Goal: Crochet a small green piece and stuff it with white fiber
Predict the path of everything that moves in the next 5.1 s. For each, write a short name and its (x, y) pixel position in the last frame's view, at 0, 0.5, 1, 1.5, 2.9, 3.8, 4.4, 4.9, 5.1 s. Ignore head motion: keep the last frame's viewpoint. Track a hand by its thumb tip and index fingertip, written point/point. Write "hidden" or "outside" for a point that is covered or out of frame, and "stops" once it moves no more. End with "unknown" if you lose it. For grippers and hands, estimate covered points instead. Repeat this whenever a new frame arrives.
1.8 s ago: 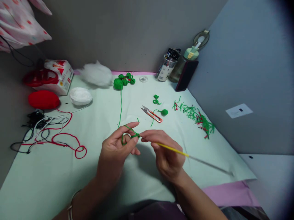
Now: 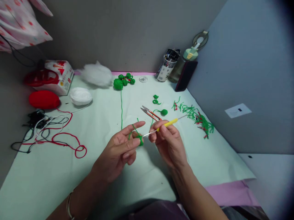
yellow-handled crochet hook: (167, 125) (156, 163) (166, 136) (171, 127) (169, 129) (174, 128) stops
small green crochet piece: (140, 140) (134, 137) (139, 137) (137, 137) (142, 138) (141, 138) (140, 139) (141, 139) (143, 140)
left hand: (144, 138)/(145, 124) (143, 135)/(141, 122) (144, 134)/(142, 123) (140, 135)/(140, 124) (143, 135)/(142, 123) (143, 135)/(142, 124) (143, 136)/(141, 122) (143, 137)/(141, 121) (145, 138)/(140, 119)
right hand: (161, 125)/(155, 130) (144, 143)/(135, 137) (148, 134)/(142, 133) (158, 127)/(154, 130) (154, 129)/(148, 130) (159, 129)/(153, 131) (160, 129)/(153, 132) (159, 129)/(153, 134) (159, 131)/(152, 135)

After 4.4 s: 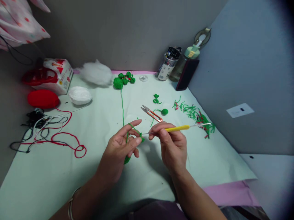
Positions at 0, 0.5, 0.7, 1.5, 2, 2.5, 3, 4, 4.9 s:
yellow-handled crochet hook: (176, 128) (176, 129) (176, 129) (173, 126) (175, 128) (175, 133) (184, 128) (177, 130) (159, 160)
left hand: (143, 136)/(141, 122) (144, 137)/(141, 121) (145, 138)/(141, 119) (147, 139)/(137, 117) (146, 139)/(138, 117) (149, 140)/(144, 123) (146, 137)/(142, 135) (147, 139)/(139, 118) (147, 140)/(128, 115)
right hand: (161, 129)/(154, 132) (159, 130)/(153, 134) (159, 131)/(153, 135) (160, 129)/(155, 134) (160, 130)/(154, 135) (157, 132)/(151, 135) (168, 127)/(162, 131) (161, 132)/(154, 137) (144, 144)/(137, 139)

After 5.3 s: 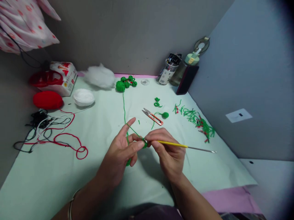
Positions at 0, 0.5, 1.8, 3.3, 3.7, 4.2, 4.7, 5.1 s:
yellow-handled crochet hook: (172, 144) (168, 164) (172, 135) (172, 169) (168, 170) (170, 140) (175, 131) (172, 129)
small green crochet piece: (145, 144) (144, 147) (144, 141) (140, 140) (142, 141) (142, 141) (137, 137) (144, 139)
left hand: (146, 140)/(134, 119) (149, 143)/(141, 125) (146, 139)/(138, 121) (142, 140)/(136, 124) (146, 139)/(141, 123) (145, 140)/(142, 123) (143, 138)/(143, 126) (143, 137)/(145, 129)
right hand: (152, 141)/(146, 141) (148, 147)/(142, 141) (155, 135)/(150, 135) (150, 150)/(142, 150) (151, 149)/(141, 146) (153, 137)/(148, 138) (159, 132)/(154, 133) (159, 130)/(153, 133)

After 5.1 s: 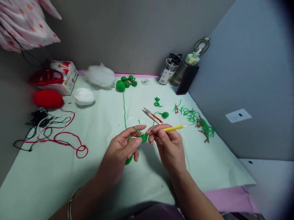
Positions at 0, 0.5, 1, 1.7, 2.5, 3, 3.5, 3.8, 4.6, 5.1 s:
yellow-handled crochet hook: (172, 128) (172, 151) (170, 137) (169, 134) (171, 131) (176, 135) (180, 135) (166, 153) (173, 128) (176, 146)
small green crochet piece: (144, 138) (139, 139) (143, 140) (142, 138) (145, 139) (140, 140) (141, 137) (138, 137) (141, 138) (137, 138)
left hand: (143, 136)/(145, 128) (143, 138)/(140, 125) (145, 139)/(144, 125) (143, 137)/(143, 123) (146, 138)/(145, 126) (141, 138)/(142, 125) (143, 137)/(142, 123) (143, 136)/(140, 123) (141, 136)/(141, 125) (141, 137)/(141, 126)
right hand: (159, 129)/(153, 132) (152, 144)/(143, 143) (154, 135)/(148, 135) (152, 135)/(146, 135) (156, 132)/(152, 133) (160, 135)/(152, 136) (162, 134)/(156, 135) (147, 141)/(140, 139) (162, 129)/(154, 133) (157, 142)/(149, 140)

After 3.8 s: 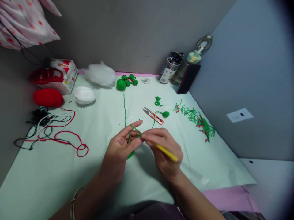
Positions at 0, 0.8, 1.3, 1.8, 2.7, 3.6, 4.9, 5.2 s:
yellow-handled crochet hook: (166, 152) (174, 127) (177, 145) (159, 170) (167, 134) (180, 145) (179, 132) (180, 138)
left hand: (144, 136)/(141, 122) (142, 136)/(142, 124) (141, 136)/(141, 125) (147, 138)/(144, 123) (145, 136)/(144, 123) (144, 134)/(143, 124) (142, 134)/(141, 129) (141, 134)/(140, 131)
right hand: (148, 141)/(141, 138) (162, 129)/(155, 132) (158, 141)/(150, 139) (147, 147)/(139, 143) (153, 133)/(147, 134) (158, 139)/(150, 135) (163, 130)/(157, 130) (162, 133)/(155, 133)

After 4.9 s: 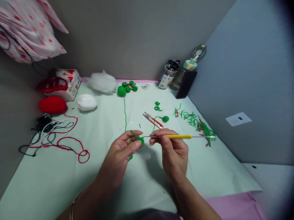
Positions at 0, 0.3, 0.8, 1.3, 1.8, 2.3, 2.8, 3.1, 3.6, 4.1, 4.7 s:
yellow-handled crochet hook: (177, 137) (178, 144) (180, 141) (178, 138) (179, 138) (179, 139) (179, 147) (179, 144) (183, 138) (179, 141) (178, 154)
small green crochet piece: (140, 141) (140, 141) (141, 142) (142, 143) (141, 142) (142, 144) (142, 143) (147, 146) (144, 144) (144, 144) (148, 148)
left hand: (142, 139)/(141, 134) (142, 139)/(140, 137) (143, 139)/(141, 128) (144, 139)/(138, 124) (144, 139)/(142, 140) (143, 140)/(141, 142) (145, 142)/(142, 142) (150, 145)/(146, 137) (146, 140)/(144, 141) (146, 141)/(143, 143) (150, 144)/(150, 135)
right hand: (163, 135)/(156, 135) (161, 139)/(154, 138) (164, 137)/(157, 136) (163, 137)/(156, 138) (163, 136)/(156, 138) (161, 138)/(154, 139) (159, 142)/(152, 143) (161, 139)/(156, 140) (167, 135)/(161, 136) (163, 139)/(156, 140) (157, 144)/(151, 142)

